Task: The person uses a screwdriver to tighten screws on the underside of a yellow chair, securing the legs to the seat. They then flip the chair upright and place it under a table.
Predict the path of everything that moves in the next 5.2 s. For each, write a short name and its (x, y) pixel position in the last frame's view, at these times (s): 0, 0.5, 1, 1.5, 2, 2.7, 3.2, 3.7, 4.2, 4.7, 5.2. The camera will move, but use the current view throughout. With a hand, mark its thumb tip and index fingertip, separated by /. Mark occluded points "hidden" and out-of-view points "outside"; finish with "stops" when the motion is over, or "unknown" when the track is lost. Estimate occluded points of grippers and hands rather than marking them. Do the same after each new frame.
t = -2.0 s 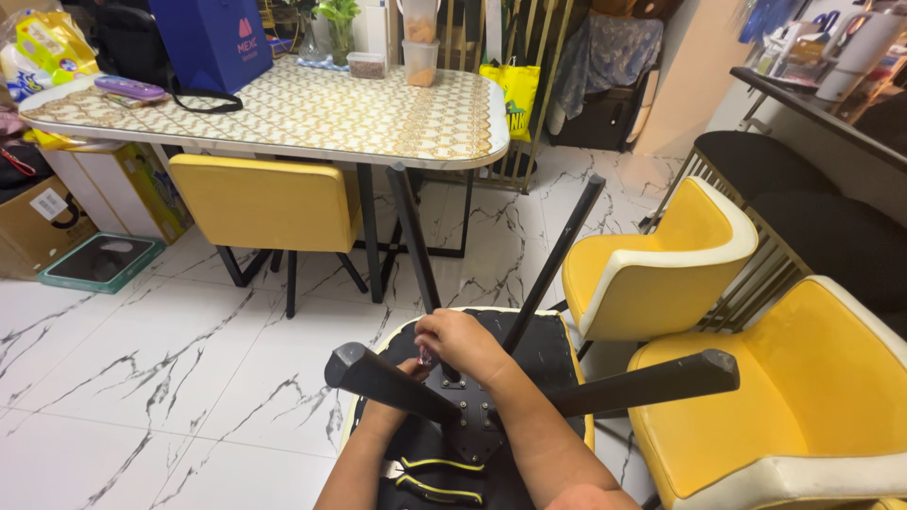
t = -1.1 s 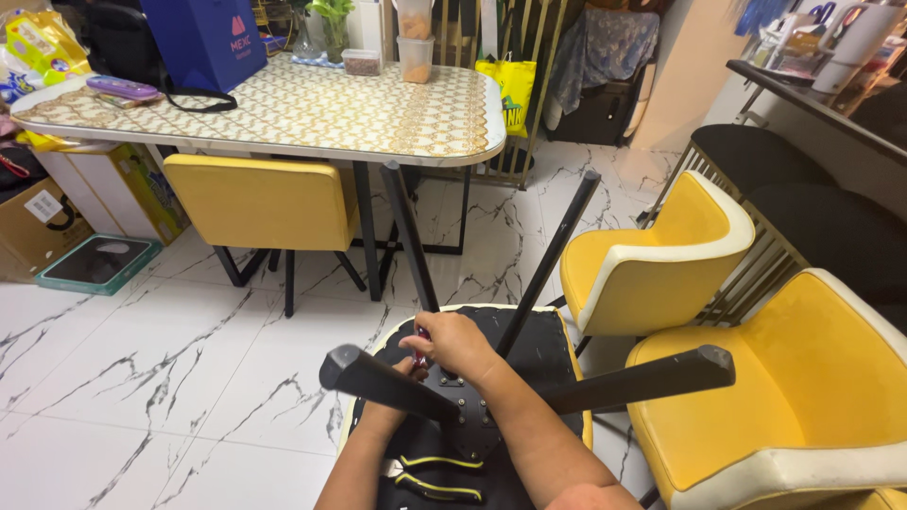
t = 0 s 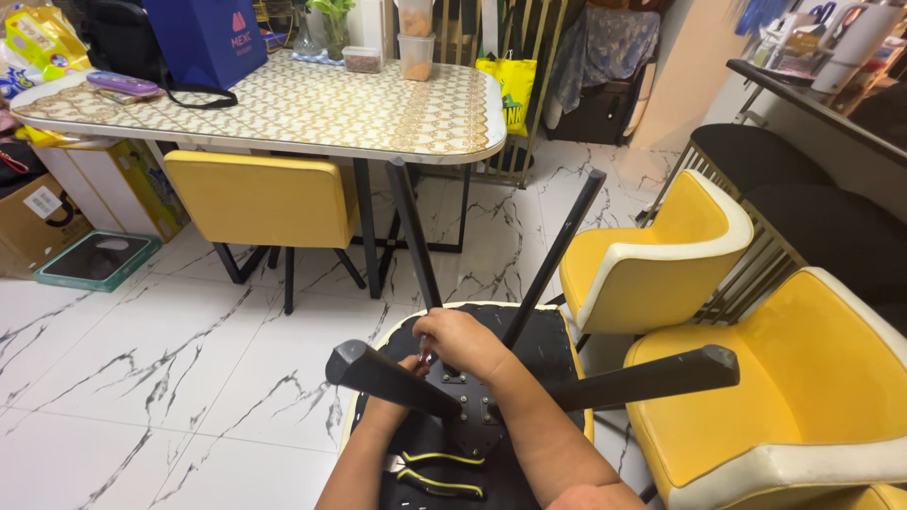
left hand: (427, 368)/(420, 368) (424, 367)/(418, 363) (426, 369)/(418, 365) (423, 367)/(419, 355) (424, 369)/(421, 360) (425, 366)/(421, 351) (424, 365)/(421, 352) (426, 373)/(421, 354) (424, 373)/(419, 355) (423, 373)/(419, 344) (423, 370)/(421, 352)
right hand: (423, 340)/(420, 333) (414, 349)/(414, 330) (407, 346)/(426, 338) (404, 341)/(419, 330) (409, 346)/(408, 333) (409, 345)/(413, 336) (413, 349)/(409, 333) (408, 345)/(415, 331) (409, 345)/(427, 341) stops

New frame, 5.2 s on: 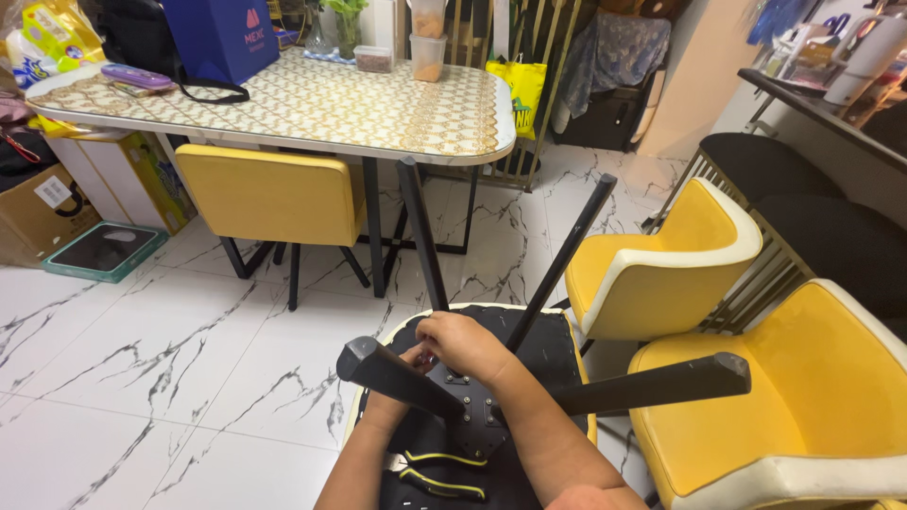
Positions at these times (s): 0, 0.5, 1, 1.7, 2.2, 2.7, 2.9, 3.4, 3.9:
left hand: (429, 367)/(428, 349) (429, 367)/(428, 345) (433, 364)/(432, 346) (433, 366)/(430, 345) (432, 363)/(435, 355) (425, 361)/(423, 348) (426, 366)/(428, 349) (424, 367)/(417, 357) (416, 363)/(414, 362)
right hand: (424, 343)/(424, 338) (426, 343)/(424, 331) (425, 341)/(426, 330) (425, 339)/(422, 329) (418, 338)/(424, 328) (418, 344)/(411, 327) (418, 343)/(415, 328) (406, 321)/(411, 344) (403, 310)/(410, 332)

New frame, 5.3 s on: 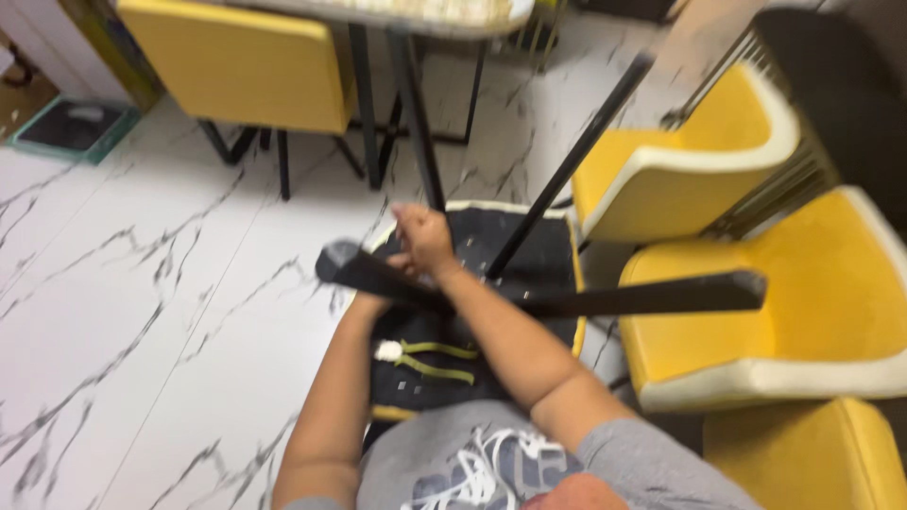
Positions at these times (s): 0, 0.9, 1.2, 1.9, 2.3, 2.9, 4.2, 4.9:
red-handled screwdriver: (407, 241) (503, 350) (489, 350) (477, 351) (479, 348) (479, 348) (473, 364) (560, 357)
pliers with black and yellow handles: (422, 358) (422, 358) (422, 358) (422, 358) (422, 358) (422, 358) (422, 358) (550, 357)
left hand: (419, 272)/(423, 272) (412, 296)/(417, 285) (412, 302)/(413, 287) (437, 293)/(437, 286) (444, 295)/(446, 286) (457, 293)/(455, 290) (398, 381)/(401, 345) (539, 373)/(533, 333)
right hand: (398, 211)/(403, 236) (424, 394)/(436, 381) (423, 391)/(419, 370) (415, 400)/(418, 379) (413, 401)/(418, 376) (419, 404)/(424, 381) (459, 385)/(454, 363) (568, 384)/(550, 341)

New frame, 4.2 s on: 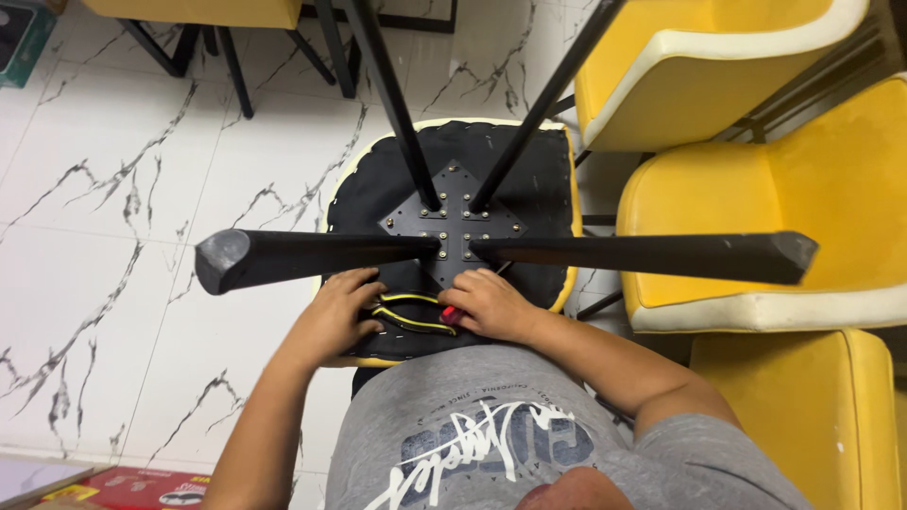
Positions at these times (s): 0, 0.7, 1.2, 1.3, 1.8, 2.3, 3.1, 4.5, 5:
yellow chair with cream back and black legs: (453, 234) (473, 239) (460, 234) (462, 227) (458, 213) (452, 220) (378, 221) (385, 142) (422, 168)
red-handled screwdriver: (461, 305) (565, 298) (714, 162) (702, 161) (723, 223) (721, 243) stops
pliers with black and yellow handles: (408, 313) (557, 303) (702, 170) (686, 167) (715, 219) (714, 239) stops
left hand: (381, 324)/(381, 287) (531, 314)/(525, 272) (559, 255)/(562, 206) (559, 255)/(557, 219) (538, 246)/(544, 219) (543, 242)/(542, 210) (381, 180)/(362, 194) (84, 144)/(103, 162) (263, 113)/(290, 104)
right hand: (446, 325)/(441, 302) (563, 320)/(545, 277) (701, 188)/(701, 165) (680, 190)/(700, 166) (707, 220)/(731, 223) (668, 193)/(697, 173) (462, 152)/(452, 140) (514, 76)/(483, 77) (559, 123)/(572, 115)

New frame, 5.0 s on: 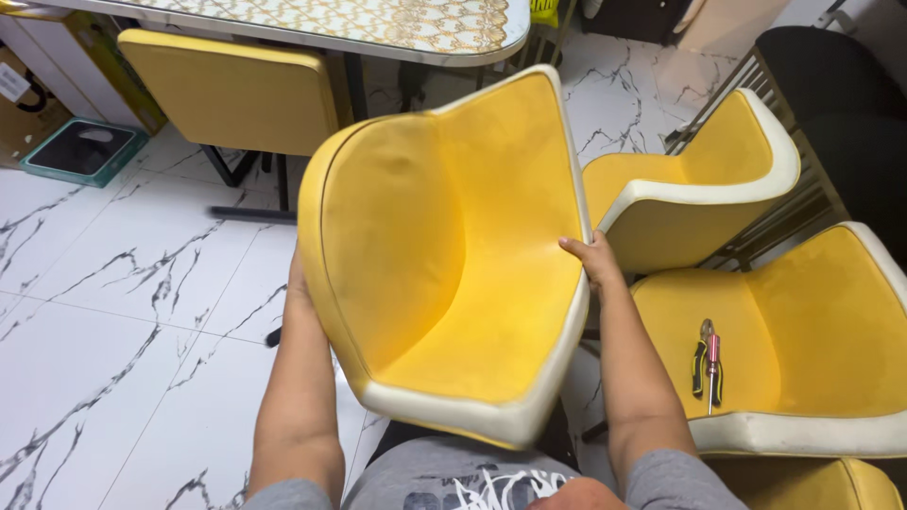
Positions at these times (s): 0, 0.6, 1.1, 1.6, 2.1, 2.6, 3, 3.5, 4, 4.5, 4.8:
yellow chair with cream back and black legs: (442, 269) (485, 220) (495, 221) (471, 189) (441, 170) (450, 131) (451, 110) (448, 113) (440, 104) stops
yellow chair with cream back and black legs: (687, 195) (687, 195) (687, 195) (687, 195) (687, 195) (687, 195) (687, 195) (687, 195) (687, 195) (681, 185) (664, 173)
left hand: (319, 217)/(341, 211) (374, 204)/(366, 195) (383, 220)/(377, 212) (385, 191)/(362, 179) (398, 166)/(352, 137) (434, 145)/(385, 109) (441, 118)/(396, 81) (435, 109)/(402, 79) (430, 122)/(398, 78) (496, 229)/(479, 192) (587, 193)/(576, 148)
right hand: (564, 240)/(576, 234) (581, 260)/(598, 263) (580, 258)/(588, 245) (519, 228)/(537, 207) (500, 185)/(513, 161) (527, 129)/(531, 122) (523, 98)/(536, 91) (525, 82)/(538, 71) (531, 119)/(546, 104) (651, 181)/(653, 189) (594, 189)/(593, 192)

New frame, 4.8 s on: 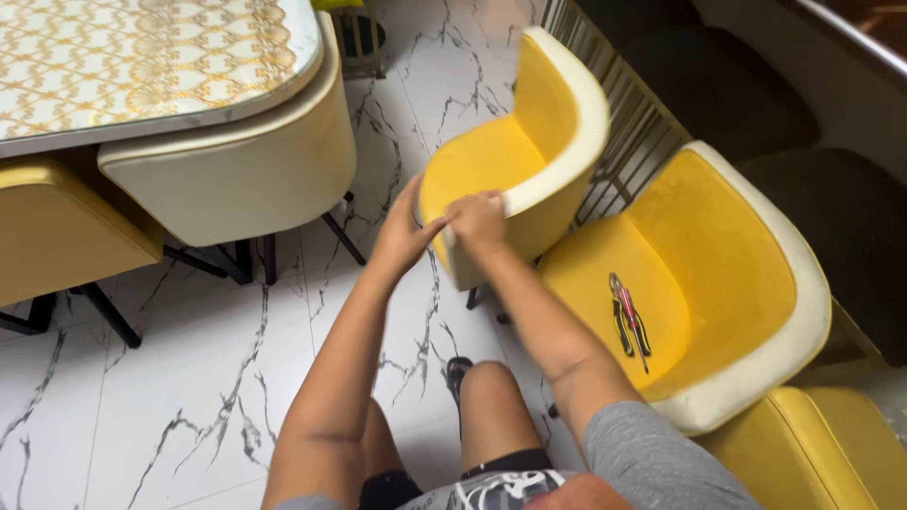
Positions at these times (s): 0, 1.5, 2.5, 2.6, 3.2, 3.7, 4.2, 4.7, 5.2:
yellow chair with cream back and black legs: (513, 170) (436, 243) (242, 298) (227, 300) (192, 376) (345, 414) (367, 453) (397, 427) (386, 433)
left hand: (445, 223)/(415, 177) (474, 310)/(440, 264) (186, 492)/(184, 432) (167, 498)/(176, 438) outside/(34, 401) (188, 358)/(169, 334) (431, 247)/(336, 156) (350, 241)/(294, 206) (298, 268)/(254, 245)
right hand: (453, 210)/(454, 210) (519, 212)/(507, 213) (546, 347)/(529, 338) (576, 328)/(580, 272) (421, 272)/(406, 237) (327, 189)/(362, 193) (373, 227)/(377, 214) (349, 505)/(344, 499) (577, 282)/(586, 269)

